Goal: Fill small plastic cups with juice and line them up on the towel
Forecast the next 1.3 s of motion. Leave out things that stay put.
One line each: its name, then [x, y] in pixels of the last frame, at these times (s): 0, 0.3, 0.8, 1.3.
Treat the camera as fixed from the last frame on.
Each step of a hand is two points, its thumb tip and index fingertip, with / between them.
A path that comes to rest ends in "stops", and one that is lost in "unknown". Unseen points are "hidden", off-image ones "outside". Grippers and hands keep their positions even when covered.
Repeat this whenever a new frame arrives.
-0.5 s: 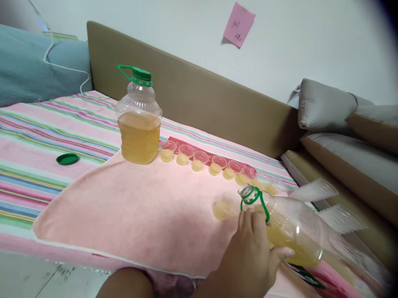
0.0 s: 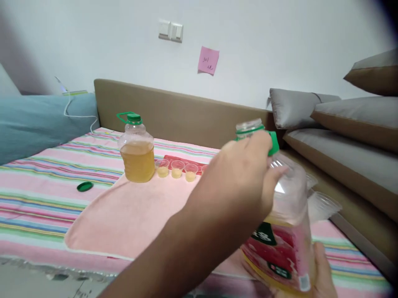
open juice bottle with pink label: [277, 222] [188, 194] [114, 176] [109, 182]
left hand: [279, 167]/[265, 171] [197, 127]/[151, 120] [106, 139]/[69, 142] [109, 152]/[88, 157]

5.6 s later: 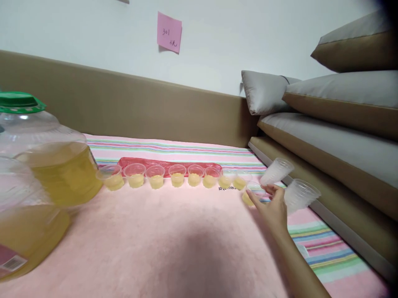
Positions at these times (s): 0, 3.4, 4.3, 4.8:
stack of clear plastic cups: [300, 196] [273, 202] [213, 232] [217, 228]
right hand: [250, 191]/[268, 187] [259, 222]/[293, 199] [222, 244]/[227, 227] [225, 239]/[227, 224]

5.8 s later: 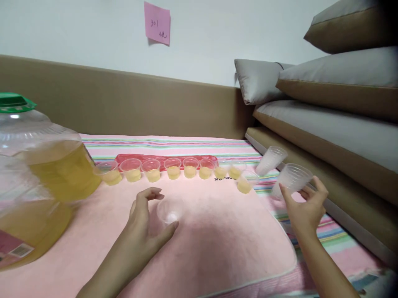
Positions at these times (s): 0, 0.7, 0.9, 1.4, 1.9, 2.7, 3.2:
empty clear plastic cup: [170, 212] [173, 217] [174, 218] [176, 220] stops
left hand: [172, 217]/[158, 193] [174, 223]/[164, 197] [176, 226]/[166, 198] [177, 228]/[168, 199] [180, 235]/[168, 199] [150, 195]/[153, 211] [155, 196]/[156, 212]

